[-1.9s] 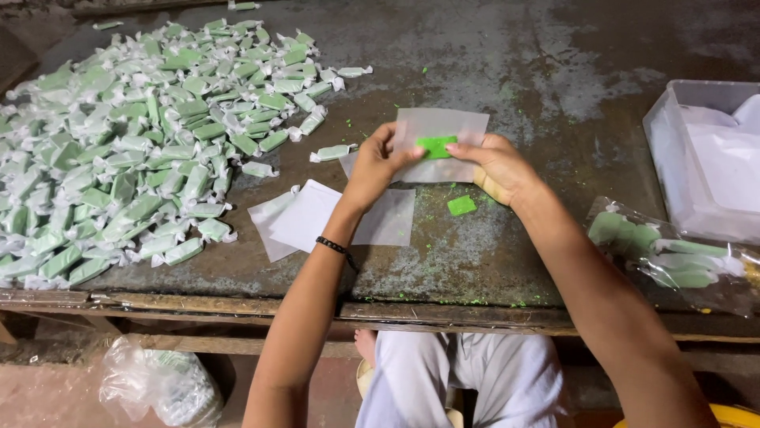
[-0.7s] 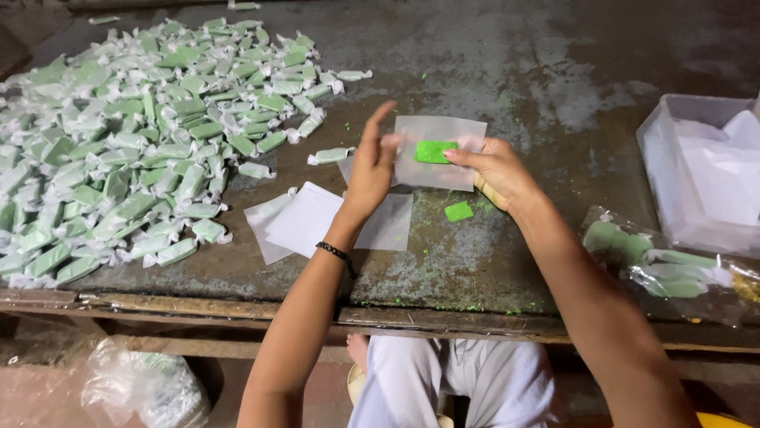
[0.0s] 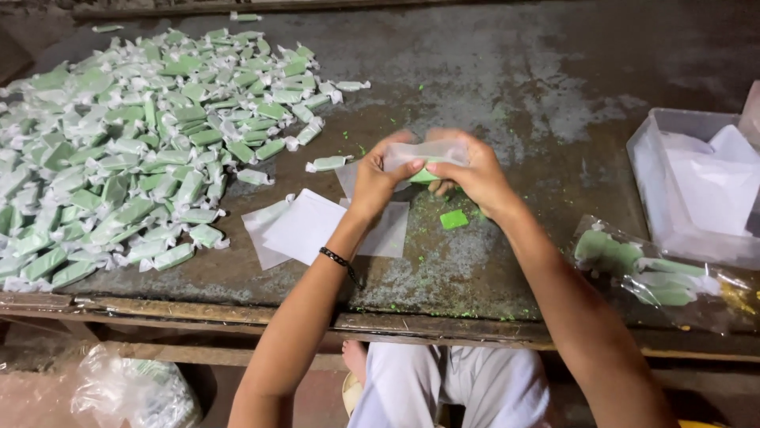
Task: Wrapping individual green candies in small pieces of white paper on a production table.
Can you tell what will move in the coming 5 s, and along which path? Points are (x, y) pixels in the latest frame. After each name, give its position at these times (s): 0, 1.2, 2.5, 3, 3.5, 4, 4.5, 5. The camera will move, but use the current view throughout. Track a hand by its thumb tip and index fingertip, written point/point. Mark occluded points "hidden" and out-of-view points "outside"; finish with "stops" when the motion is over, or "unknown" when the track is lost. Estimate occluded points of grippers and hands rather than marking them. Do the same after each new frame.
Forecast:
green rectangular candy: (426, 171) (452, 184) hidden hidden hidden hidden hidden hidden
translucent white wrapping paper: (426, 158) (452, 184) hidden hidden hidden hidden hidden hidden
green rectangular candy: hidden hidden (425, 165) (427, 165) (430, 165) (427, 167) (437, 175) (437, 166)
translucent white wrapping paper: (348, 178) (348, 178) (414, 172) (411, 163) (417, 164) (417, 161) (424, 171) (424, 167)
left hand: (426, 167)/(405, 136) (450, 204)/(435, 204) (411, 158)/(413, 161) (421, 170)/(415, 158) (410, 161)/(403, 134) (428, 176)/(420, 168) (436, 176)/(434, 157) (427, 176)/(429, 164)
right hand: (428, 167)/(437, 131) (458, 172)/(469, 163) (434, 173)/(433, 160) (430, 167)/(436, 161) (439, 159)/(441, 157) (434, 167)/(435, 161) (439, 166)/(438, 156) (447, 168)/(453, 157)

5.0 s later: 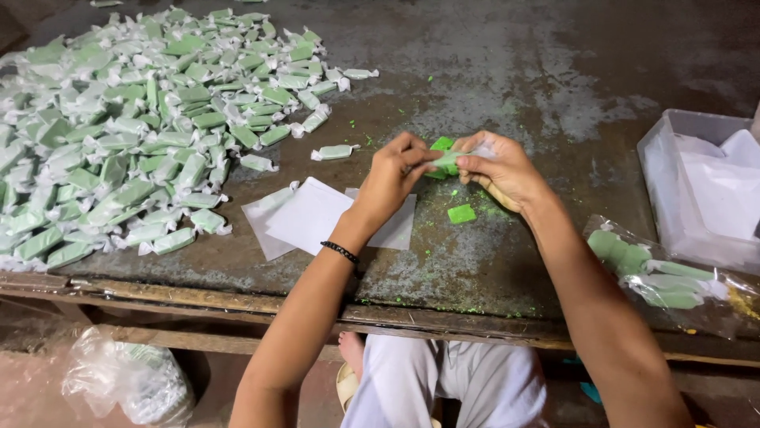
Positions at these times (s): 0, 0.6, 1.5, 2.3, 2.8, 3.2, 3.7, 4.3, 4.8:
green rectangular candy: hidden hidden (460, 168) (411, 172) (422, 174) (427, 176) (425, 166) (439, 157) (430, 164)
translucent white wrapping paper: (391, 224) (391, 224) (391, 224) (394, 185) (400, 181) (415, 177) (417, 166) (437, 149) (423, 155)
left hand: (437, 169)/(441, 156) (442, 169)/(444, 154) (364, 166)/(361, 137) (393, 171)/(388, 164) (415, 187)/(412, 134) (416, 187)/(411, 126) (415, 162)/(407, 124) (425, 174)/(417, 133) (427, 154)/(405, 140)
right hand: (458, 161)/(464, 150) (476, 138)/(479, 144) (474, 158)/(470, 151) (421, 173)/(417, 152) (427, 173)/(437, 140) (437, 177)/(432, 161) (431, 171)/(433, 159) (454, 157)/(455, 150) (436, 172)/(459, 109)

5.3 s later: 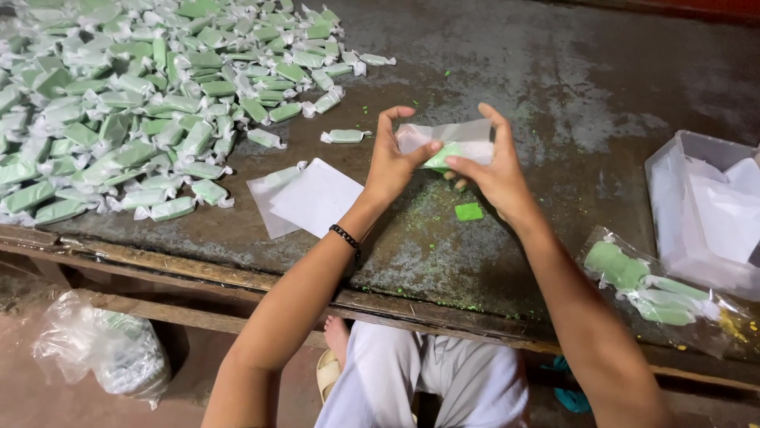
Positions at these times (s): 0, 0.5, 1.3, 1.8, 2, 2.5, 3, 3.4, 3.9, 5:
green rectangular candy: (443, 157) (448, 162) (469, 161) hidden hidden hidden hidden hidden hidden hidden
translucent white wrapping paper: (445, 144) (450, 162) (472, 161) hidden hidden hidden hidden hidden hidden hidden
green rectangular candy: (438, 163) (438, 163) (438, 163) (438, 163) (439, 172) (418, 200) (427, 177) (426, 166) (450, 148) (447, 156)
translucent white wrapping paper: (267, 206) (267, 206) (267, 206) (300, 169) (310, 157) (405, 209) (418, 175) (425, 172) (448, 145) (437, 159)
left hand: (441, 146)/(409, 107) (456, 177)/(454, 156) (458, 175)/(446, 177) (297, 159)/(286, 161) (303, 152)/(302, 154) (409, 176)/(412, 175) (411, 174)/(412, 138) (416, 168)/(413, 125) (397, 134)/(396, 95) (434, 171)/(433, 159)
right hand: (452, 160)/(482, 109) (464, 157)/(467, 149) (478, 145)/(497, 144) (446, 174)/(439, 158) (442, 184)/(442, 174) (420, 201)/(414, 183) (429, 187)/(436, 187) (428, 168)/(438, 178) (452, 150)/(454, 142) (455, 160)/(458, 149)

